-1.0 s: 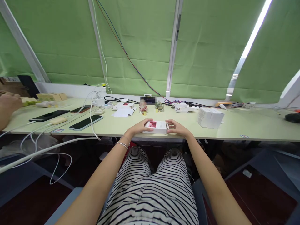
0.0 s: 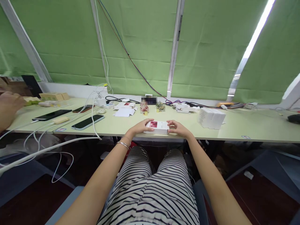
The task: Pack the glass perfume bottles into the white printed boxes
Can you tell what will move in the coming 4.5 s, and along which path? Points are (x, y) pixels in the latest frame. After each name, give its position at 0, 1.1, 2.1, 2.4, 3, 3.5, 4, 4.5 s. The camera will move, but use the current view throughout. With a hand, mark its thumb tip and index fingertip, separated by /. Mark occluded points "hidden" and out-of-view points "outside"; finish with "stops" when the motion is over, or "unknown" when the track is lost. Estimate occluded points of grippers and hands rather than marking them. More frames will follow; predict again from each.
white box with red print: (157, 128) (157, 127) (157, 127) (155, 127) (162, 121) (183, 114) stops
right hand: (168, 131)/(169, 127) (168, 128)/(169, 123) (167, 124)/(165, 121) (158, 137)/(157, 124) (167, 128)/(165, 122) (182, 123)/(186, 121) (181, 123)/(186, 120) (180, 122)/(188, 116)

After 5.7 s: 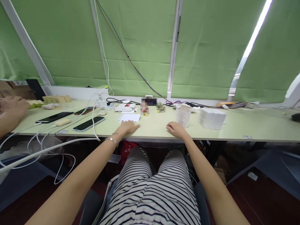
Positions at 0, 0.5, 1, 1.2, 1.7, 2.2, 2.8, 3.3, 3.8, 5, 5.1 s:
plain white cardboard insert: (130, 117) (159, 126) (156, 126) (158, 127) stops
left hand: (141, 126)/(134, 126) (159, 129)/(159, 123) (151, 130)/(151, 123) (151, 130)/(152, 125) (150, 130)/(152, 125) (152, 131)/(151, 129) stops
right hand: (167, 127)/(167, 129) (164, 133)/(163, 125) (164, 132)/(164, 124) (165, 131)/(164, 124) (166, 131)/(166, 125) (166, 132)/(167, 125) (167, 134)/(166, 125) stops

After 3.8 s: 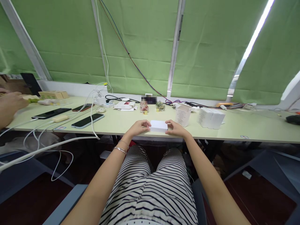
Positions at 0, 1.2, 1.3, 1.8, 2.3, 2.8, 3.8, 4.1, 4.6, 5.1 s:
white box with red print: (183, 116) (183, 116) (183, 116) (183, 116) (183, 116) (183, 116) (179, 114) (171, 115) (163, 119) (163, 119)
plain white cardboard insert: (158, 126) (159, 126) (159, 126) (159, 122) (158, 112) (152, 115) (154, 115) (157, 108) stops
left hand: (151, 130)/(150, 127) (150, 130)/(150, 127) (150, 130)/(150, 127) (151, 127)/(148, 115) (158, 124)/(156, 112) (160, 125)/(159, 116) (162, 125)/(162, 116) (166, 120)/(165, 110) (164, 119)/(154, 109) (164, 120)/(155, 110)
right hand: (166, 133)/(165, 123) (166, 133)/(166, 125) (166, 134)/(167, 125) (166, 130)/(168, 122) (165, 123)/(168, 114) (159, 127)/(161, 114) (179, 119)/(182, 115) (173, 121)/(172, 115) (168, 124)/(165, 118) (168, 125)/(165, 119)

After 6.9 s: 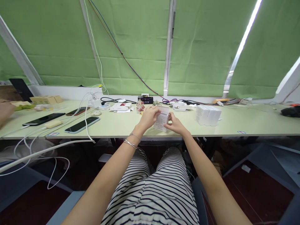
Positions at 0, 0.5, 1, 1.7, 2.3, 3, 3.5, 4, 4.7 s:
white box with red print: (161, 120) (161, 121) (161, 120) (185, 111) (188, 113) stops
pink glass perfume bottle: (140, 109) (140, 109) (140, 109) (140, 109) (140, 109) (140, 109) (140, 109) (145, 109) (150, 116)
left hand: (159, 113)/(162, 114) (160, 113)/(160, 115) (159, 115)/(157, 108) (151, 124)/(146, 119) (151, 125)/(149, 125) (152, 126)/(150, 126) unknown
right hand: (164, 125)/(165, 115) (166, 121)/(168, 115) (164, 122)/(168, 116) (184, 115)/(193, 107) (186, 117)/(198, 110) (175, 119)/(174, 116) (170, 124)/(169, 124) stops

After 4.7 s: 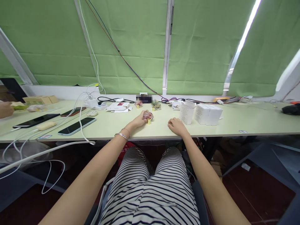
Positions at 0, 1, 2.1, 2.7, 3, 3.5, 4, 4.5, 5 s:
pink glass perfume bottle: (148, 116) (152, 119) stops
left hand: (147, 120)/(148, 111) (149, 127)/(150, 118) (153, 121)/(151, 116) (153, 122)/(153, 119) stops
right hand: (169, 124)/(169, 124) (156, 127)/(153, 127) (161, 122)/(159, 120) (162, 121)/(163, 119) (158, 111)/(157, 109) (155, 113)/(154, 111) stops

